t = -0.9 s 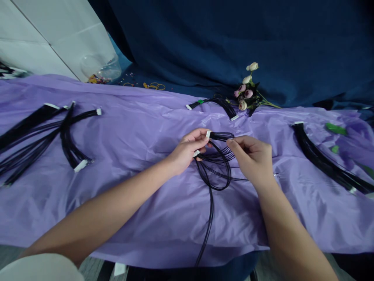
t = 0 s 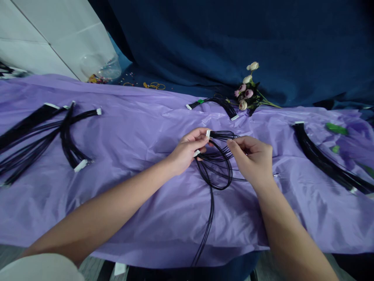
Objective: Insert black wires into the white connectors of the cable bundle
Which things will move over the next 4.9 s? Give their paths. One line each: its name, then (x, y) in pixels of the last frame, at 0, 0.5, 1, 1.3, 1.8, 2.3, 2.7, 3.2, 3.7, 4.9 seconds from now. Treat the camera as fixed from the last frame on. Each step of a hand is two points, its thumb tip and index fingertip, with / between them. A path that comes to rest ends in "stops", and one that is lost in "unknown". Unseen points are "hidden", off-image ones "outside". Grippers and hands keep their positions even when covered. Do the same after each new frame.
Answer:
black wire bundle with white connectors: (216, 157) (215, 157) (215, 158) (215, 159) (214, 160) (210, 142) (212, 145) (214, 145) stops
left hand: (212, 139)/(213, 134) (212, 138)/(213, 134) (212, 140)/(214, 136) (213, 141)/(214, 140) (213, 144)/(214, 142) (193, 126)/(196, 124) (195, 128)/(198, 126) (197, 128)/(200, 127) (196, 128)/(201, 127) (198, 130)/(203, 128)
right hand: (230, 142)/(230, 150) (230, 142)/(230, 150) (227, 143)/(227, 150) (222, 147)/(221, 145) (219, 147)/(219, 146) (227, 149)/(228, 149) (202, 157)/(199, 155) (203, 158)/(201, 155) (203, 155)/(202, 158) (205, 154)/(205, 152)

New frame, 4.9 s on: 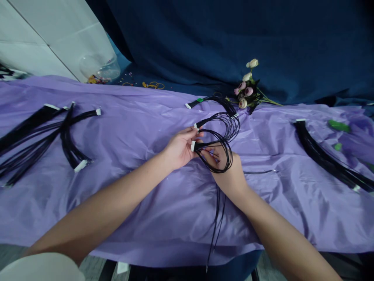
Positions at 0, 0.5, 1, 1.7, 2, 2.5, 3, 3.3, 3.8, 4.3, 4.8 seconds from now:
black wire bundle with white connectors: (215, 144) (217, 145) (216, 144) (213, 145) (212, 145) (215, 149) (216, 154) stops
left hand: (197, 129)/(202, 127) (200, 132)/(204, 129) (200, 129)/(202, 130) (197, 128)/(197, 129) (198, 128)/(198, 128) (202, 130)/(200, 131) (208, 137)/(208, 136) (208, 138)/(209, 136) (208, 139)/(210, 136) (208, 139)/(210, 135) (211, 141)/(213, 137)
right hand: (204, 153)/(204, 151) (203, 150)/(213, 151) (203, 151)/(212, 151) (240, 153)/(243, 151) (265, 160)/(261, 160) (295, 120)/(267, 125) (234, 139)/(234, 143) (229, 142)/(230, 148) (229, 142)/(229, 146) (228, 144)/(228, 148) (223, 144)/(222, 143)

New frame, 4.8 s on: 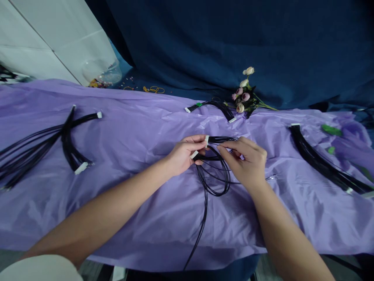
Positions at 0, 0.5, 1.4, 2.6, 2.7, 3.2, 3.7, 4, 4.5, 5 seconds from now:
black wire bundle with white connectors: (213, 159) (215, 159) (206, 146) (208, 143) (209, 143) (210, 144) (212, 146) (213, 146) (215, 146) (217, 150)
left hand: (210, 145)/(212, 140) (210, 146)/(212, 143) (194, 132)/(195, 130) (196, 135)/(197, 132) (197, 136)/(198, 132) (198, 137)/(200, 133) (202, 138)/(205, 134) (202, 137)/(204, 133) (198, 135)/(199, 132) (201, 137)/(204, 135)
right hand: (221, 148)/(221, 146) (217, 148)/(216, 147) (215, 148)/(218, 144) (201, 155)/(200, 154) (202, 154)/(200, 153) (202, 153)/(201, 152) (202, 153)/(201, 151) (204, 152)/(202, 152) (231, 135)/(228, 138) (265, 126)/(258, 120)

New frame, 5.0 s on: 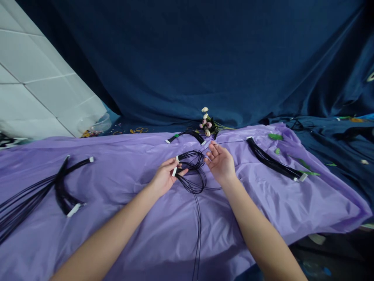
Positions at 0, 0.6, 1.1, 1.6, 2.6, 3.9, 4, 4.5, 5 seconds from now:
left hand: (178, 162)/(180, 160) (182, 164)/(183, 162) (185, 166)/(186, 164) (186, 166)/(187, 164) (185, 167)/(186, 165) (178, 163)/(178, 161) (176, 162)/(176, 160) (172, 160)/(172, 158) (172, 161)/(173, 158)
right hand: (217, 146)/(213, 143) (204, 155)/(201, 155) (194, 165)/(191, 167) (193, 164)/(193, 169) (193, 164)/(192, 170) (199, 159)/(199, 156) (201, 158)/(201, 153) (184, 178)/(184, 179) (179, 182)/(180, 187)

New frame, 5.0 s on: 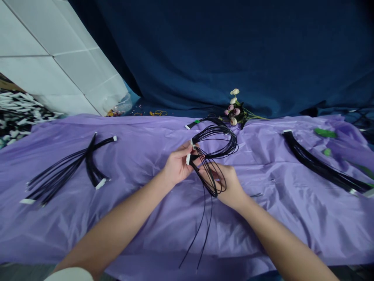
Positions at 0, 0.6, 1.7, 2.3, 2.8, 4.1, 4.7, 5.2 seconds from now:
black wire bundle with white connectors: (213, 157) (214, 158) (216, 158) (216, 161) (219, 168) (216, 169) (216, 172) (217, 173)
left hand: (194, 148)/(195, 144) (196, 149)/(197, 146) (199, 149)/(200, 146) (200, 151)/(201, 148) (206, 156)/(206, 154) (207, 157)/(208, 152) (208, 159)/(210, 156) (208, 161)/(210, 157)
right hand: (202, 173)/(202, 178) (203, 173)/(201, 173) (251, 151)/(246, 152) (268, 142)/(261, 143) (252, 155)/(251, 154) (228, 160)/(225, 160) (220, 165)/(214, 160) (217, 163)/(212, 160)

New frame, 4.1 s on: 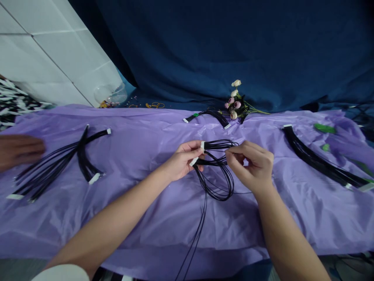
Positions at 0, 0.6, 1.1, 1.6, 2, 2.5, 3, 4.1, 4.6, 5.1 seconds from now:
black wire bundle with white connectors: (215, 164) (215, 167) (215, 168) (216, 168) (217, 167) (216, 158) (215, 153) (215, 154) (218, 156) (219, 158)
left hand: (205, 151)/(206, 147) (207, 154)/(209, 151) (206, 155)/(208, 152) (205, 155)/(207, 151) (204, 153)/(208, 149) (197, 147)/(199, 143) (198, 145)/(198, 143) (198, 145)/(199, 141) (198, 145)/(199, 143) (200, 148)/(203, 144)
right hand: (228, 155)/(225, 155) (219, 159)/(212, 155) (216, 158)/(210, 155) (216, 159)/(209, 155) (218, 156)/(213, 149) (228, 150)/(226, 145) (204, 163)/(205, 165) (236, 140)/(232, 144) (269, 139)/(253, 132) (269, 139)/(266, 129)

